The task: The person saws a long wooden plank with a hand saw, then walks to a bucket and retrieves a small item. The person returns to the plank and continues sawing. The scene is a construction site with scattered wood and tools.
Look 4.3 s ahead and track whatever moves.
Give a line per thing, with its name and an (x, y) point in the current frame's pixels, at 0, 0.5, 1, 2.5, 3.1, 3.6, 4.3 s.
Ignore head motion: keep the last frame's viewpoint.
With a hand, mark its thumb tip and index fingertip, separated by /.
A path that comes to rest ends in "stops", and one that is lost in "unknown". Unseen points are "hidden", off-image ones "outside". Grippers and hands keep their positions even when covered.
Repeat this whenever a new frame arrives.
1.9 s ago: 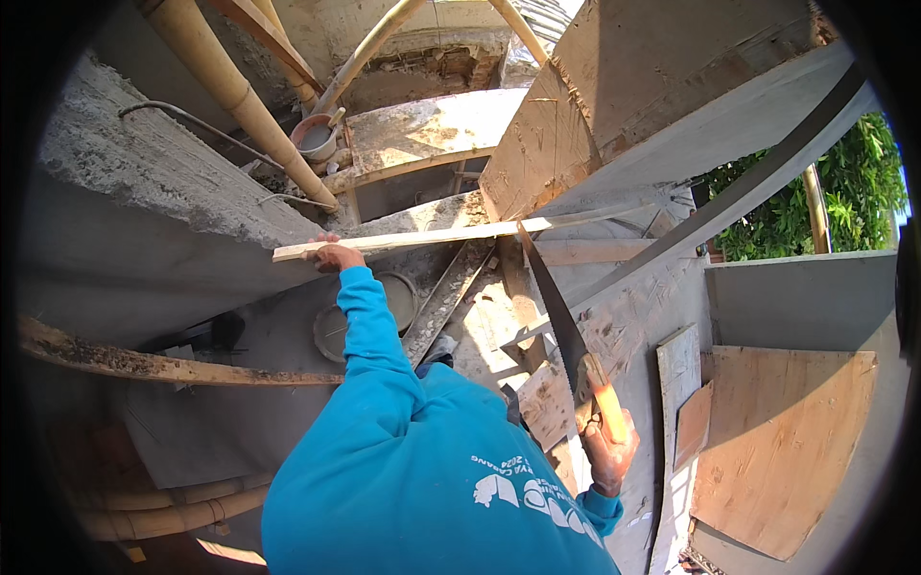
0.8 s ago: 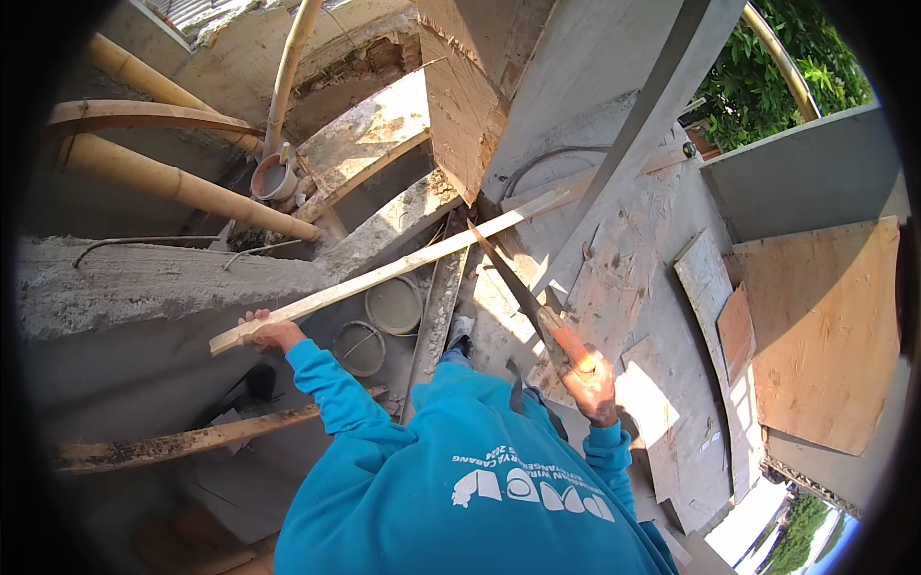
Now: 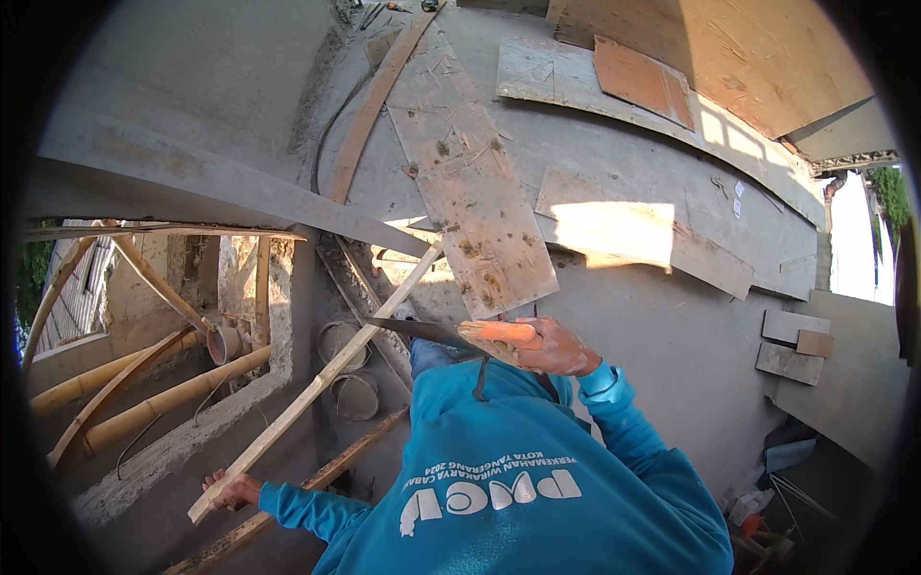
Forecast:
long pale wooden plank: (331, 371) (432, 251) (496, 195) (555, 341) (575, 336) (581, 337) (591, 345)
hand saw with orange handle: (463, 339) (597, 318) (611, 304) (634, 277) (636, 308) (635, 311) (636, 291)
left hand: (211, 505)/(204, 481) (251, 231)/(260, 214) (330, 140)/(343, 128) (530, 459)/(532, 454) (566, 435)/(568, 433) (574, 423)/(576, 422) (583, 409)/(603, 427)
right hand: (519, 355)/(510, 341) (637, 368)/(627, 354) (616, 367)/(617, 359) (678, 280)/(669, 273) (669, 313)/(667, 305) (666, 316)/(657, 304) (671, 294)/(670, 284)

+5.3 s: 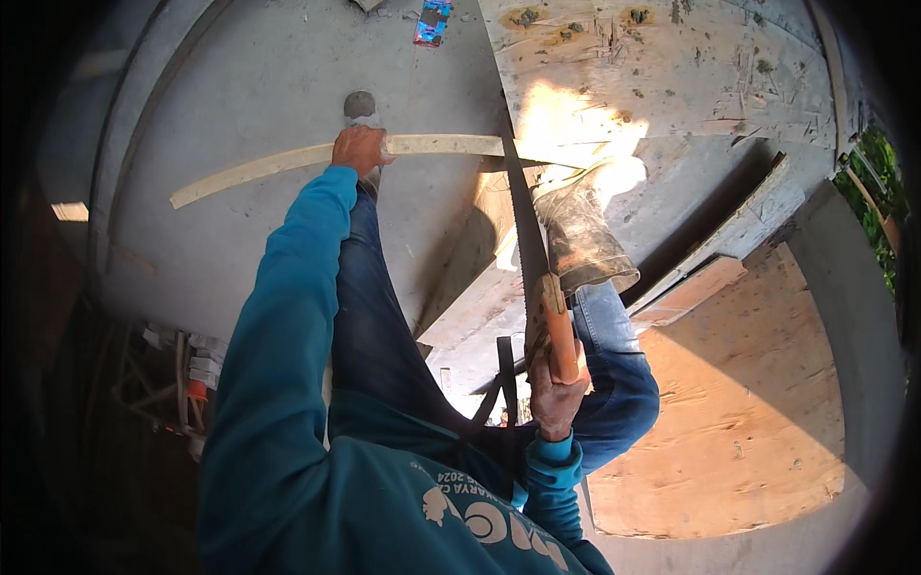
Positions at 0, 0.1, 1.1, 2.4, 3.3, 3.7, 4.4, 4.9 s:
hand saw with orange handle: (537, 266) (529, 205) (522, 196) (521, 202) (518, 201) (524, 272) (516, 245) (521, 273)
right hand: (541, 346)/(549, 341) (535, 278)/(542, 279) (527, 261)/(535, 260) (523, 277)/(533, 268) (517, 271)/(526, 270) (525, 334)/(529, 325) (515, 322)/(523, 314) (519, 350)/(527, 333)

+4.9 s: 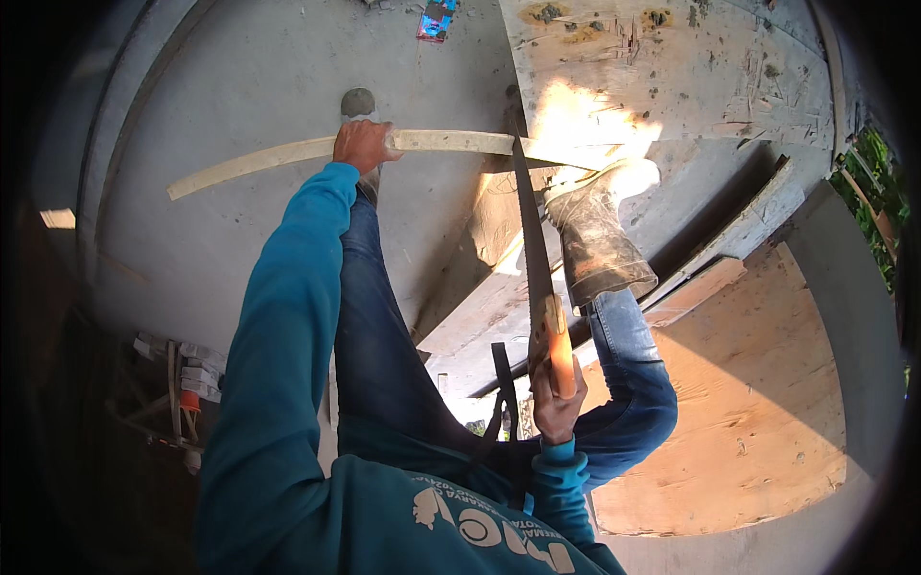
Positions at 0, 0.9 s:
hand saw with orange handle: (541, 282) (531, 242)
right hand: (541, 363)/(548, 344) (530, 322)/(536, 308)

